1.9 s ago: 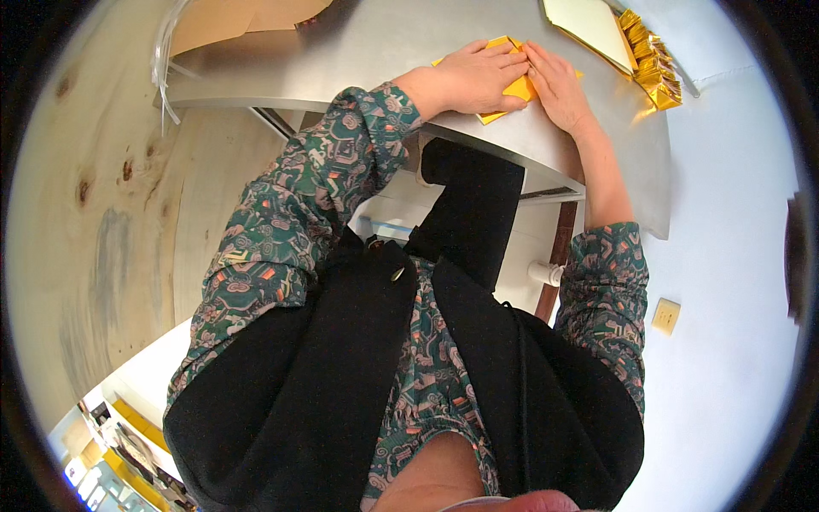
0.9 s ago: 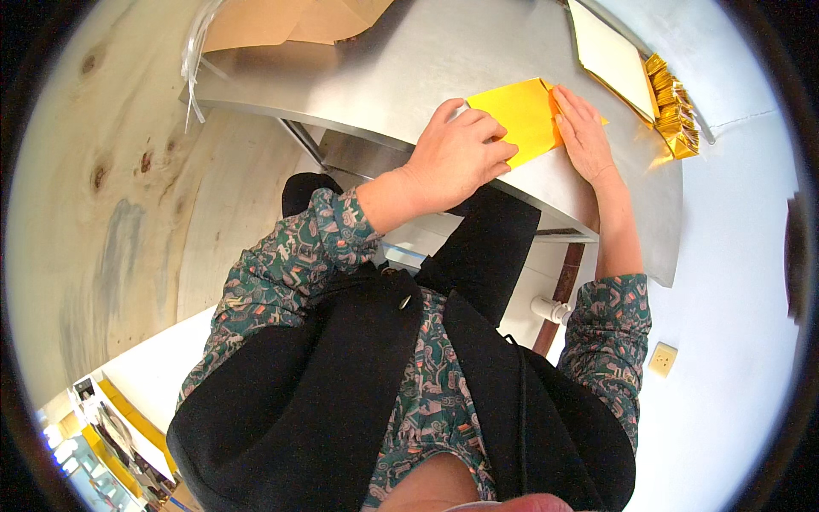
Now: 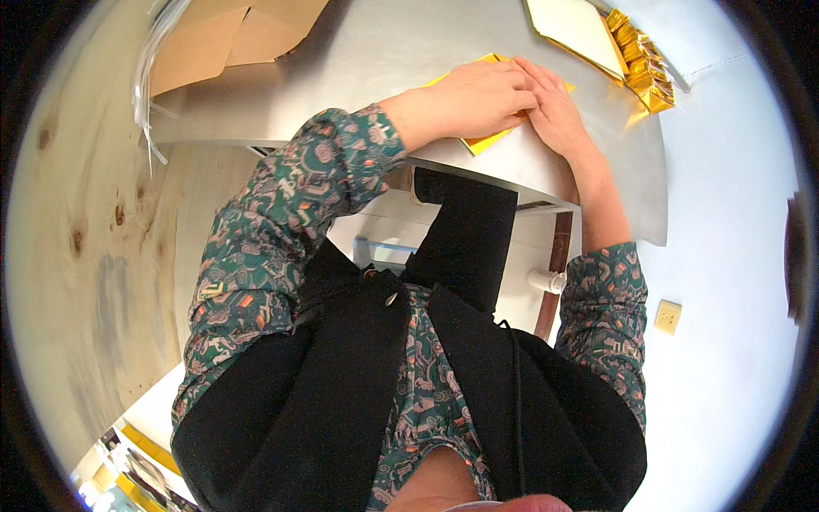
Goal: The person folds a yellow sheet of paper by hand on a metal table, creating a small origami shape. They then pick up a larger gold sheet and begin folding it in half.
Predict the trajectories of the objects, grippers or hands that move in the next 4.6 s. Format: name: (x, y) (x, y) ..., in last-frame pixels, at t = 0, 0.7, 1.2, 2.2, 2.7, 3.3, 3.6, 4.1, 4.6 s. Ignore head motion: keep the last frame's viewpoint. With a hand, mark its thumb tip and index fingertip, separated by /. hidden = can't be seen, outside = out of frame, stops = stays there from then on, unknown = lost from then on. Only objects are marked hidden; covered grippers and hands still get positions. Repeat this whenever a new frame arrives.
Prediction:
gold foil paper sheet: (491, 100) (486, 99) (480, 101) (466, 116) (480, 130) (476, 127) (481, 121) (481, 118) (457, 119)
left hand: (519, 119)/(530, 106) (486, 147)/(501, 135) (456, 178)/(471, 160) (425, 155)/(426, 133) (483, 97)/(484, 80) (482, 96)/(485, 70) (480, 96)/(484, 70) (481, 93)/(487, 68) (411, 132)/(411, 117)
right hand: (521, 92)/(511, 62) (519, 92)/(511, 64) (523, 90)/(516, 60) (508, 94)/(505, 67) (503, 102)/(499, 79) (517, 99)/(511, 80) (559, 103)/(557, 87) (536, 108)/(529, 82) (505, 120)/(498, 92)

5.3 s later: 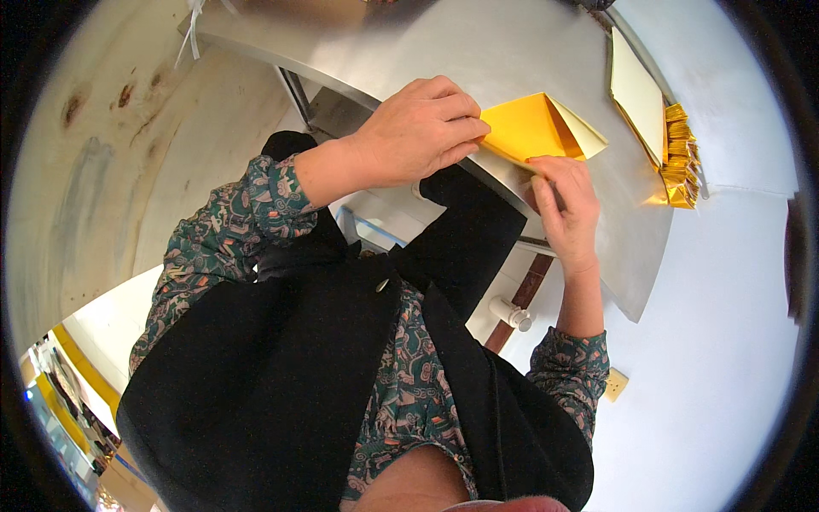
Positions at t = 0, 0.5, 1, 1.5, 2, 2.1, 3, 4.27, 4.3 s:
left hand: (468, 146)/(484, 126) (458, 155)/(484, 129) (455, 182)/(479, 135) (458, 185)/(475, 135) (454, 182)/(474, 133) (452, 182)/(474, 132) (448, 181)/(473, 132) (507, 124)/(521, 119) (509, 127)/(522, 124)
right hand: (533, 182)/(538, 169) (544, 135)/(544, 142) (537, 137)/(543, 144) (540, 137)/(544, 146) (538, 139)/(544, 145) (538, 140)/(545, 147) (536, 139)/(545, 147) (522, 127)/(533, 131) (522, 127)/(533, 131)

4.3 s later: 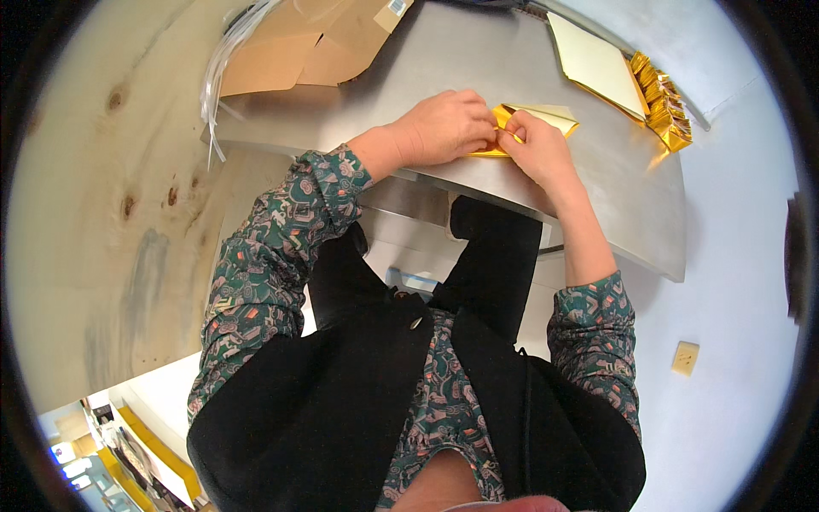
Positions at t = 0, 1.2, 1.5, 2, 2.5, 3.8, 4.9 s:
gold foil paper sheet: (503, 131) (524, 135) (534, 137) (541, 132) (550, 130) (533, 153) (539, 159)
left hand: (482, 139)/(493, 132) (480, 144)/(508, 146) (482, 146)/(512, 158) (459, 146)/(480, 144) (520, 164)/(525, 143) (523, 163)/(521, 137) (525, 183)/(521, 142)
right hand: (499, 135)/(511, 135) (523, 200)/(536, 167) (526, 190)/(540, 164) (546, 178)/(555, 161) (556, 183)/(561, 163) (570, 165)/(568, 147) (579, 178)/(577, 156)

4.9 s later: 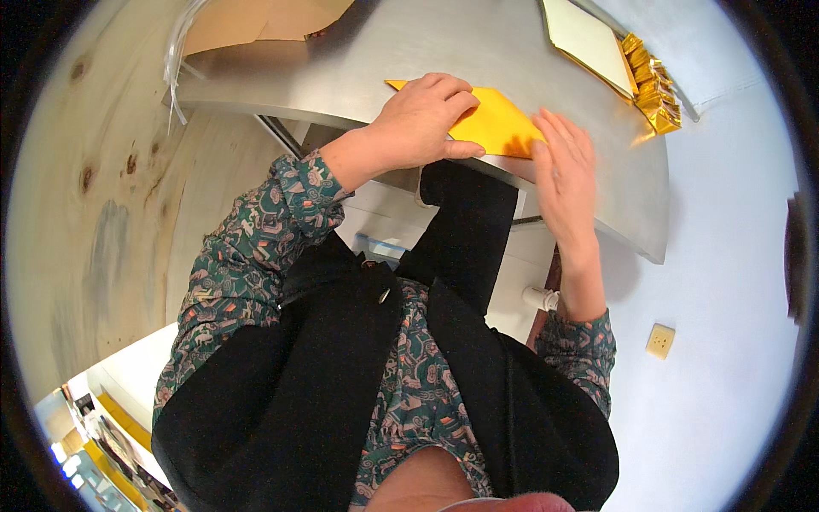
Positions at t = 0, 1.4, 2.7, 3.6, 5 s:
left hand: (473, 149)/(472, 101) (395, 86)/(389, 65) (436, 137)/(440, 108) (457, 182)/(465, 138) (446, 180)/(463, 136)
right hand: (537, 145)/(538, 120) (493, 112)/(498, 86) (523, 140)/(521, 127) (491, 91)/(496, 65) (487, 94)/(493, 66)

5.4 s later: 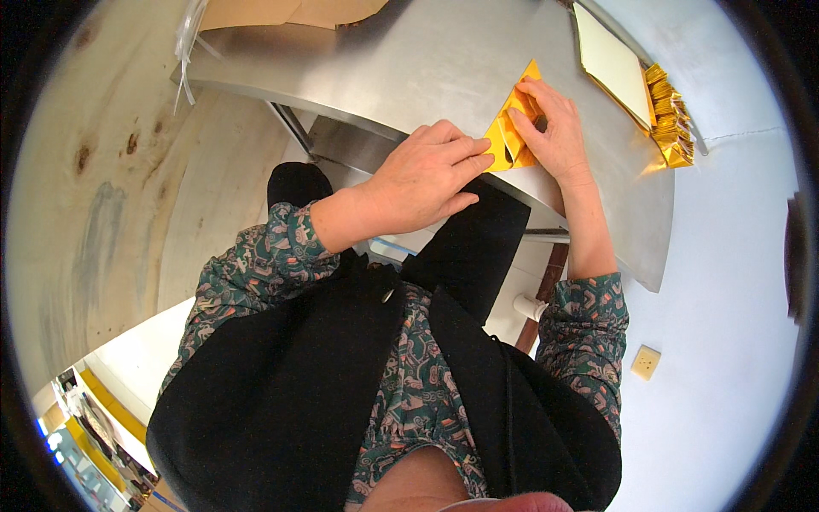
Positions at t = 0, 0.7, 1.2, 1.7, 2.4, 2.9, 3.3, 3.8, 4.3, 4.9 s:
gold foil paper sheet: (509, 129) (504, 129) (503, 127) (509, 122) (503, 124) (504, 125) (507, 125) (512, 133) (515, 137) (527, 124)
left hand: (469, 197)/(489, 159) (495, 112)/(511, 95) (493, 113)/(518, 84) (491, 114)/(516, 85) (489, 111)/(513, 83) (490, 113)/(505, 82) (489, 112)/(505, 83) (495, 126)/(506, 125) (460, 167)/(491, 148) (491, 152)/(493, 135)
right hand: (512, 113)/(522, 87) (509, 118)/(518, 88) (507, 134)/(525, 94) (499, 211)/(509, 160) (518, 120)/(530, 92) (515, 149)/(520, 113) (502, 198)/(511, 159) (498, 190)/(510, 171) (504, 192)/(521, 166) (516, 177)/(526, 174)

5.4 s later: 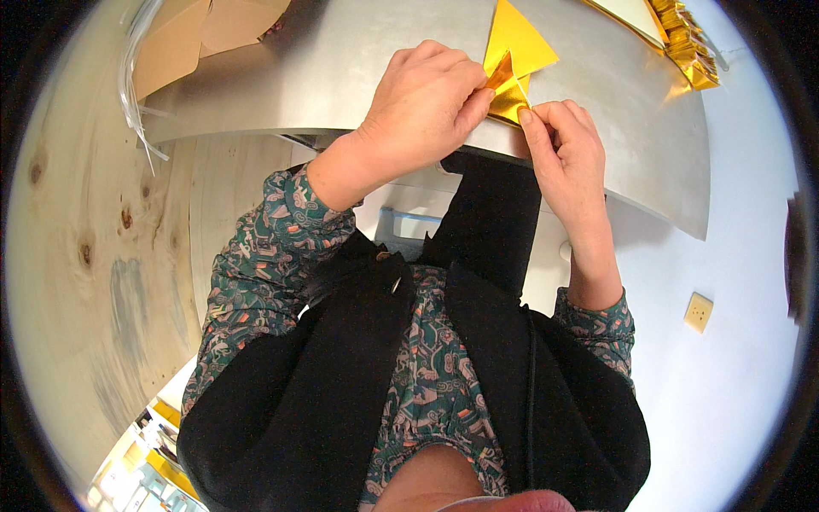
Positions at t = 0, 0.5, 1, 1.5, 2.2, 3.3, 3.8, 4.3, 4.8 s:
gold foil paper sheet: (513, 67) (505, 69) (507, 71) (501, 115) (474, 139) (456, 140) (457, 143) (454, 147) (454, 155)
left hand: (486, 94)/(473, 89) (474, 99)/(462, 83) (481, 100)/(488, 72) (485, 162)/(488, 133) (470, 164)/(479, 149) (461, 163)/(466, 165) (456, 169)/(468, 168) (452, 168)/(463, 173) (450, 171)/(460, 179)
right hand: (524, 116)/(534, 126) (513, 118)/(529, 131) (539, 170)/(543, 173) (506, 163)/(497, 141) (516, 186)/(505, 164) (510, 185)/(497, 174) (503, 187)/(500, 182) (495, 186)/(500, 192) (507, 185)/(503, 190)

